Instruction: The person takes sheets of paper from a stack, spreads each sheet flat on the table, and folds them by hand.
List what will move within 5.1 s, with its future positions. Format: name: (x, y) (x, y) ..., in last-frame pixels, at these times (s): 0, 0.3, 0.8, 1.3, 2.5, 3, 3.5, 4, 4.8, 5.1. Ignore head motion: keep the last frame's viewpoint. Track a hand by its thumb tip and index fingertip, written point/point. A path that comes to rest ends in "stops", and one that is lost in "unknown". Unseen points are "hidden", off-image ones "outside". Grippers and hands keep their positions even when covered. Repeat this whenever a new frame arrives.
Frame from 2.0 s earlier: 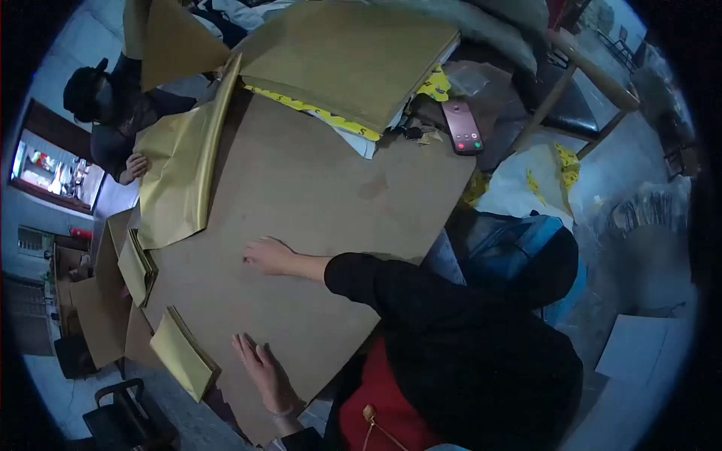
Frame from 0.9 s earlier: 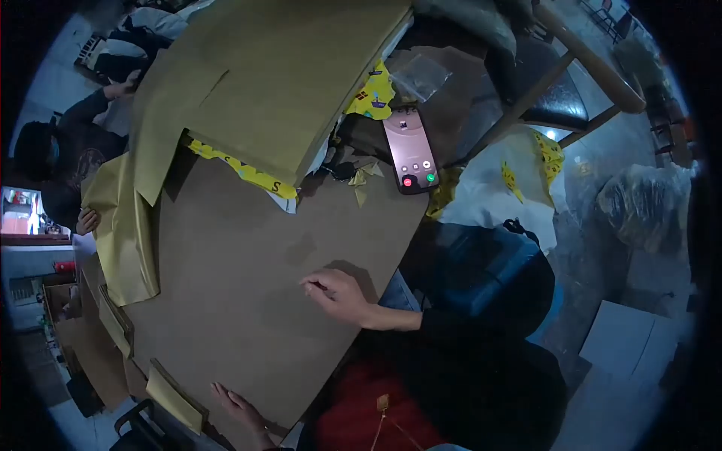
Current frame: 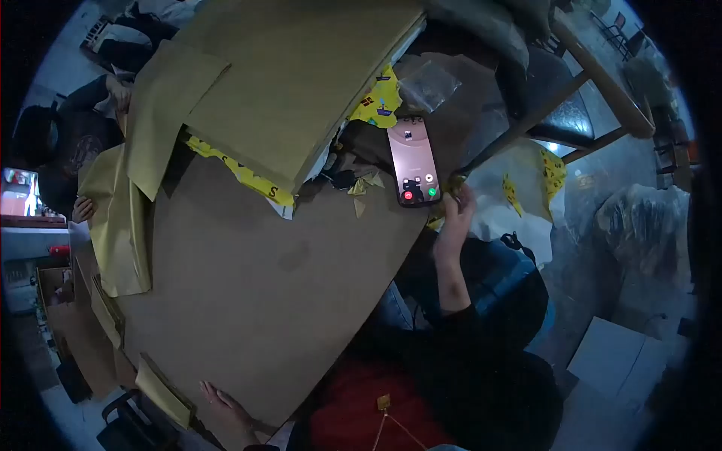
large gold paper sheet: (296, 85) (296, 85) (296, 85) (296, 85) (296, 85) (296, 85) (296, 71) (294, 74) (289, 65) (291, 63)
left hand: (218, 391)/(206, 382) (214, 387)/(204, 379) (211, 381)/(201, 378) (201, 317)/(185, 306) (299, 186)/(278, 143) (286, 174)/(284, 149) (283, 161)/(282, 153) (279, 160)/(280, 162) (261, 134)/(262, 143) (263, 136)/(262, 145)
right hand: (448, 194)/(460, 184) (446, 186)/(447, 180) (446, 185)/(448, 177) (437, 189)/(445, 176) (441, 189)/(446, 178) (443, 188)/(443, 178) (447, 186)/(443, 177) (447, 188)/(441, 181) (307, 178)/(292, 171) (307, 175)/(292, 169)

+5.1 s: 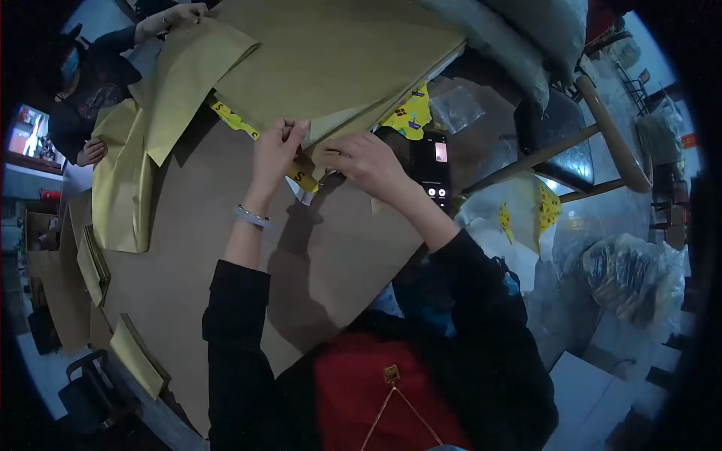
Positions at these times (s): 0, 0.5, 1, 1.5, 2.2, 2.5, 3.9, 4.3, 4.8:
large gold paper sheet: (335, 59) (326, 57) (317, 46) (316, 48) (313, 50) (309, 49) stops
left hand: (306, 122)/(300, 130) (309, 141)/(312, 133) (311, 144)/(314, 138) (308, 136)/(314, 134) (308, 136)/(310, 134) (309, 135)/(314, 134) (312, 147)/(314, 141) stops
right hand: (339, 167)/(328, 158) (326, 148)/(327, 144) (327, 141)/(327, 136) (332, 140)/(335, 131) (337, 167)/(329, 154) (333, 156)/(330, 148) (324, 138)/(326, 132) (320, 144)/(325, 133) (331, 143)/(335, 132)

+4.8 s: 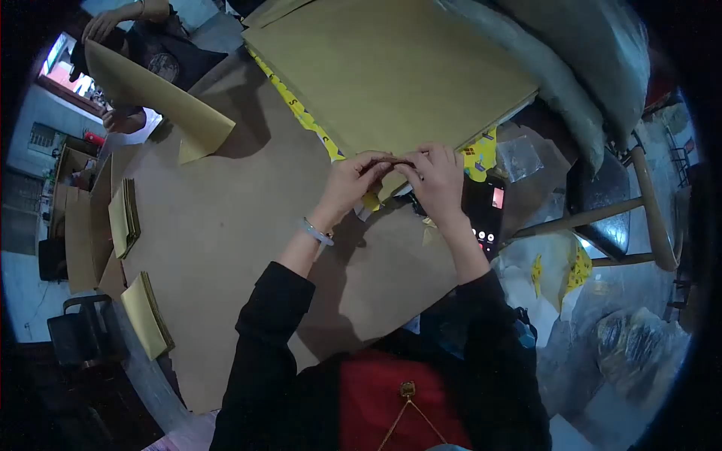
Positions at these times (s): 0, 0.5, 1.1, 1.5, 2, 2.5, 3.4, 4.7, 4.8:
large gold paper sheet: (385, 68) (417, 69) (424, 66) (407, 65) (412, 116) (335, 248) (236, 444) (230, 301) (235, 302)
left hand: (384, 165)/(389, 158) (384, 162)/(391, 144) (389, 157)/(401, 140) (375, 128)/(370, 132) (329, 219)/(344, 211) (232, 378)/(235, 373) outside (187, 357)/(197, 350) (197, 358)/(208, 354)
right hand: (403, 168)/(409, 159) (405, 164)/(410, 158) (405, 165)/(410, 148) (384, 198)/(399, 164) (391, 206)/(399, 180) (461, 252)/(474, 231) (441, 332)/(423, 314) (345, 251)/(333, 247) (348, 295)/(356, 261)

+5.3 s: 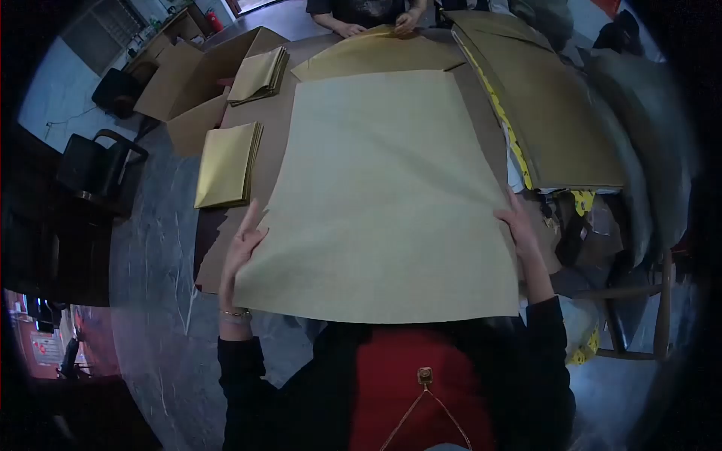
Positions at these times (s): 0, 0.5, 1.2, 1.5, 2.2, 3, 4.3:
large gold paper sheet: (378, 197) (378, 241) (366, 230) (355, 193) (366, 202) (366, 200) (357, 201)
left hand: (264, 228)/(261, 207) (227, 303)/(239, 296) (220, 282)/(224, 280) (253, 189)/(244, 210) (261, 275)/(263, 288) (266, 273)/(261, 284) (268, 272)/(262, 277)
right hand: (498, 210)/(502, 187) (518, 291)/(506, 301) (507, 252)/(495, 255) (467, 194)/(467, 197) (461, 191)/(469, 195) stops

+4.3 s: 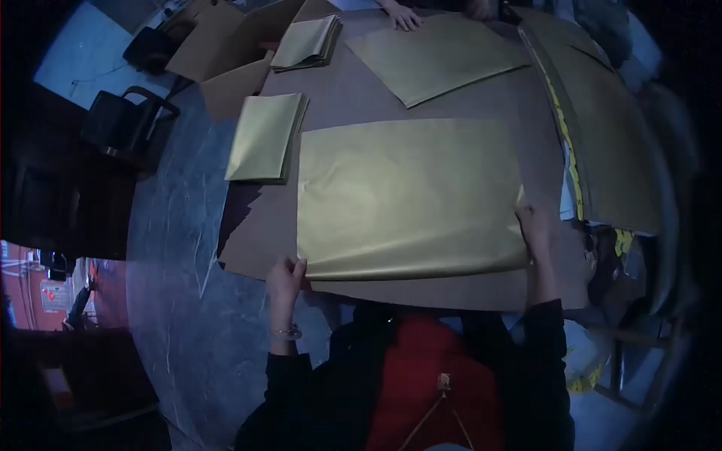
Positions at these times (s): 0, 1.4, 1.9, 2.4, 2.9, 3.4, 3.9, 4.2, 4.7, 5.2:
large gold paper sheet: (408, 197) (426, 192) (430, 193) (435, 199) (443, 199) (450, 200) (413, 199) (403, 199) (406, 201) (419, 200)
left hand: (301, 260)/(294, 262) (356, 254)/(342, 213) (365, 259)/(358, 217) (363, 256)/(359, 218) (366, 265)/(363, 215) (363, 266)/(354, 213) (420, 266)/(418, 233) (437, 271)/(434, 237) (338, 277)/(313, 246) (333, 277)/(308, 247)
right hand: (516, 206)/(523, 208) (515, 207)/(522, 209) (522, 206)/(531, 210) (367, 236)/(368, 213) (383, 241)/(384, 216) (482, 230)/(490, 208) (505, 226)/(511, 205) (507, 225)/(510, 204) (507, 226)/(511, 203) (404, 269)/(398, 246)

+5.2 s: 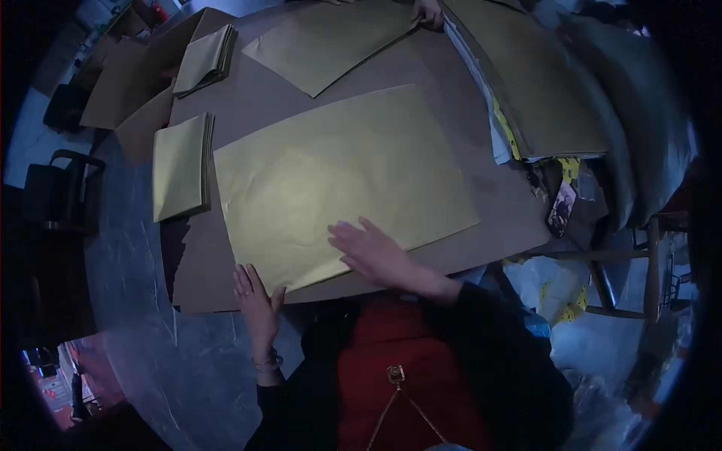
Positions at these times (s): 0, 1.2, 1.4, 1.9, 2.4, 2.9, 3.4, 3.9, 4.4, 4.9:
large gold paper sheet: (342, 186) (340, 187) (341, 186) (340, 186) (340, 187) (334, 188) (337, 189) (334, 196) (343, 189) (360, 166)
right hand: (346, 259)/(332, 239) (477, 213)/(480, 217) (474, 213)/(479, 219) (474, 215)/(482, 223) (475, 215)/(482, 224) (465, 214)/(472, 214) (327, 316)/(306, 288) (457, 247)/(462, 220) (481, 211)/(484, 214) (475, 202)/(470, 206)

